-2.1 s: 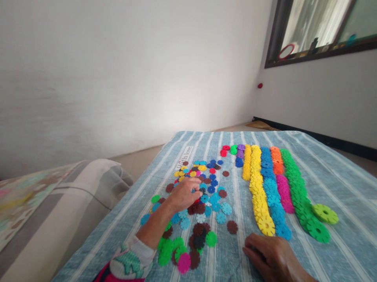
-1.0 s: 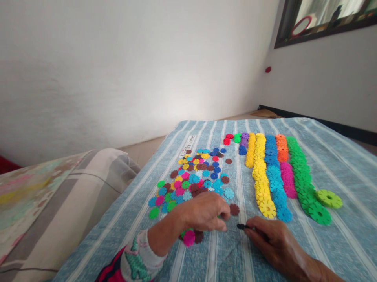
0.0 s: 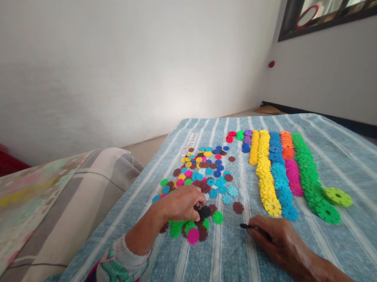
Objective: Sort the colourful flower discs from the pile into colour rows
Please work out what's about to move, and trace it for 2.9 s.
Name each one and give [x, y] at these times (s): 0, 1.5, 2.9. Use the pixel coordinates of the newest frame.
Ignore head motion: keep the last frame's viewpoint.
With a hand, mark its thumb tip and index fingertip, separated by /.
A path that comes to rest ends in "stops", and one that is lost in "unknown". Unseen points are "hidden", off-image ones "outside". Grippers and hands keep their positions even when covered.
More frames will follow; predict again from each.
black flower disc: [244, 226] [244, 226] [245, 218]
black flower disc: [204, 211] [208, 214] [241, 218]
left hand: [196, 217]/[199, 214] [204, 218]/[202, 212] [244, 228]/[236, 219]
right hand: [250, 229]/[253, 239] [250, 229]/[255, 241] [240, 222]/[244, 229]

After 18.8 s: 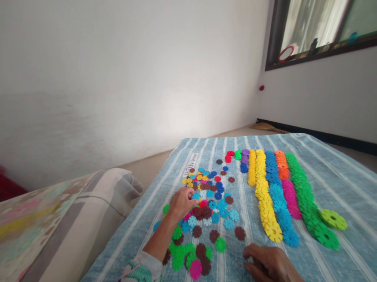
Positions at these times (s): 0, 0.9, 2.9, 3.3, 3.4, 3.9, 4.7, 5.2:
light blue flower disc: [192, 197] [245, 181] [252, 185] stops
left hand: [195, 201]/[194, 197] [243, 183]/[243, 183] [187, 198]/[188, 200] [187, 196]/[188, 198] [188, 195]/[188, 198] [189, 197]/[187, 197] [185, 199]/[185, 197] [183, 204]/[187, 204]
right hand: [248, 265]/[244, 264] [241, 264]/[236, 256] unknown

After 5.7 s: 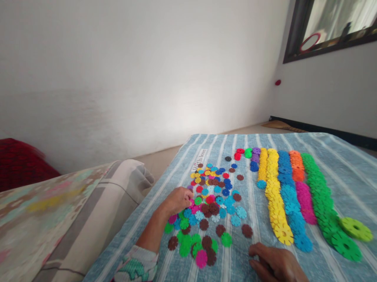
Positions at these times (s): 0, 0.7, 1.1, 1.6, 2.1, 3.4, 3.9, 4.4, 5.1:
magenta flower disc: hidden [192, 204] [191, 205] [192, 205] [192, 207] [311, 208] [313, 210] [312, 219] [312, 219]
left hand: [188, 204]/[190, 207] [189, 207]/[191, 204] [189, 210]/[191, 203] [190, 212]/[190, 207] [192, 211]/[191, 210] [299, 208]/[303, 211] [305, 210]/[307, 212] [268, 190]/[268, 194] [194, 216]/[197, 216]
right hand: [251, 261]/[250, 264] [252, 260]/[251, 263] [251, 260]/[250, 263] [251, 261]/[250, 264] [251, 260]/[250, 263] [247, 256]/[243, 249] [246, 251]/[245, 249] [250, 254]/[248, 253] [252, 259]/[251, 264]

